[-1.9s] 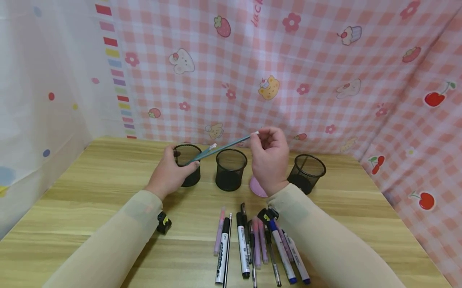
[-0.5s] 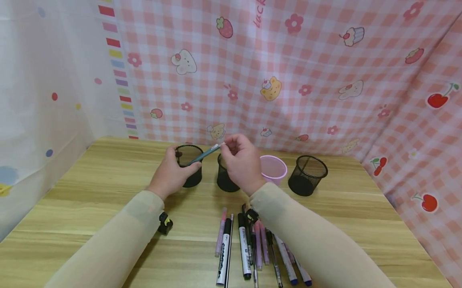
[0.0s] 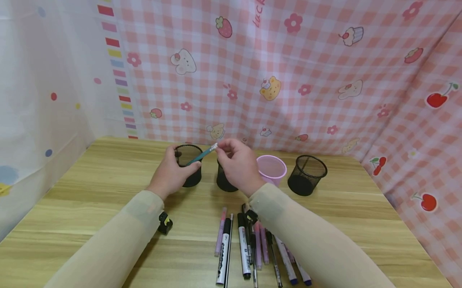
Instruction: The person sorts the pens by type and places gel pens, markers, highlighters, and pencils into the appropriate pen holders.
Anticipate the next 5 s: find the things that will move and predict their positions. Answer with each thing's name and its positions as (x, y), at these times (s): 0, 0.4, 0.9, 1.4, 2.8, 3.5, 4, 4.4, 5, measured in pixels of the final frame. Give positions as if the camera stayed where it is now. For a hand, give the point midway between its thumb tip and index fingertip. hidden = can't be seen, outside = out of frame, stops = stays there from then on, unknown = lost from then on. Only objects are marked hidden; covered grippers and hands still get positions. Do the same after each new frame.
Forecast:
right hand: (216, 148) (215, 159) (215, 195) (218, 210) (220, 209) (229, 211) stops

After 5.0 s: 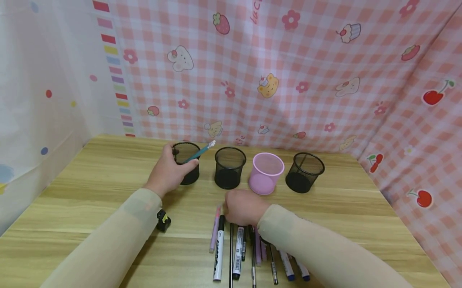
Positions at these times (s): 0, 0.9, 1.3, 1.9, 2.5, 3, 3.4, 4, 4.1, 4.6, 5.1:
black pencil: (231, 253) (236, 253) (237, 253) (240, 254) (244, 247) (233, 216) (231, 188) (233, 165) (233, 163) (231, 151) (227, 145)
right hand: (230, 210) (231, 212) (231, 212) (229, 215) (223, 204) (227, 177) (240, 160) (259, 144) (259, 143) (260, 136) (255, 135)

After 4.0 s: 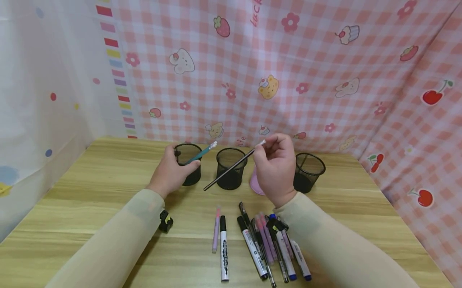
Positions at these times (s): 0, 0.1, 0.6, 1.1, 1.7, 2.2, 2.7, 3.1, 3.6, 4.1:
black pencil: (234, 166) (234, 164) (232, 151) (228, 145) (213, 151) (203, 156) stops
right hand: (260, 145) (260, 143) (261, 137) (255, 136) (240, 140) (225, 146) (217, 154) (222, 153) (235, 167) (258, 187)

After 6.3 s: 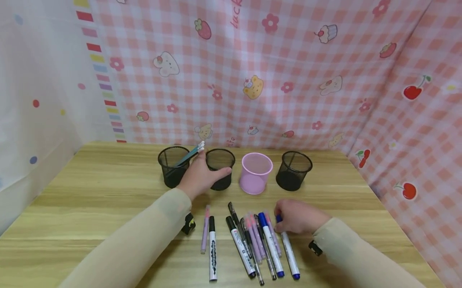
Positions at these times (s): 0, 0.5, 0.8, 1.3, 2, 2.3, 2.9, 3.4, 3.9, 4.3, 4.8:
white marker with blue cap: (288, 247) (287, 247) (287, 247) (288, 247) (287, 236) (274, 212) (256, 167) (249, 155) (242, 156) (239, 157) (235, 159)
left hand: (216, 155) (218, 153) (222, 150) (225, 152) (222, 154) stops
right hand: (273, 221) (273, 221) (273, 221) (273, 221) (275, 210) (270, 186) (271, 153) (265, 146) (257, 148) (254, 149) (249, 152)

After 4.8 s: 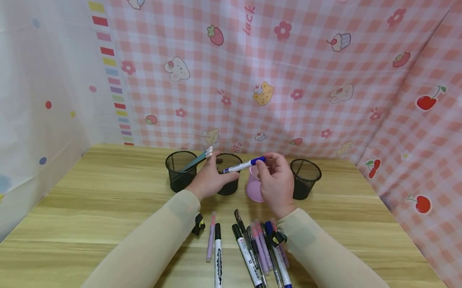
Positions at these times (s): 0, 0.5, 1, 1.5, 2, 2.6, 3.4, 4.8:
white marker with blue cap: (244, 165) (239, 166) (235, 167) (232, 169) stops
right hand: (258, 158) (252, 160) (248, 162) (244, 164) (245, 165) (247, 189) (265, 217) (263, 225)

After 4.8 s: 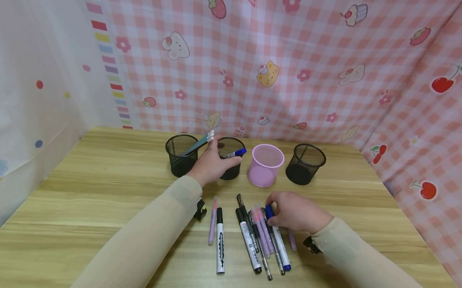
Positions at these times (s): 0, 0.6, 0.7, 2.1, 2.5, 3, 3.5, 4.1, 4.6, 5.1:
white marker with blue cap: (278, 238) (281, 238) (281, 237) (282, 234) (282, 231) (280, 229) (281, 228) (281, 231) (279, 230) (277, 226)
right hand: (265, 212) (266, 212) (265, 212) (265, 209) (263, 205) (262, 203) (262, 203) (261, 204) (261, 203) (262, 199)

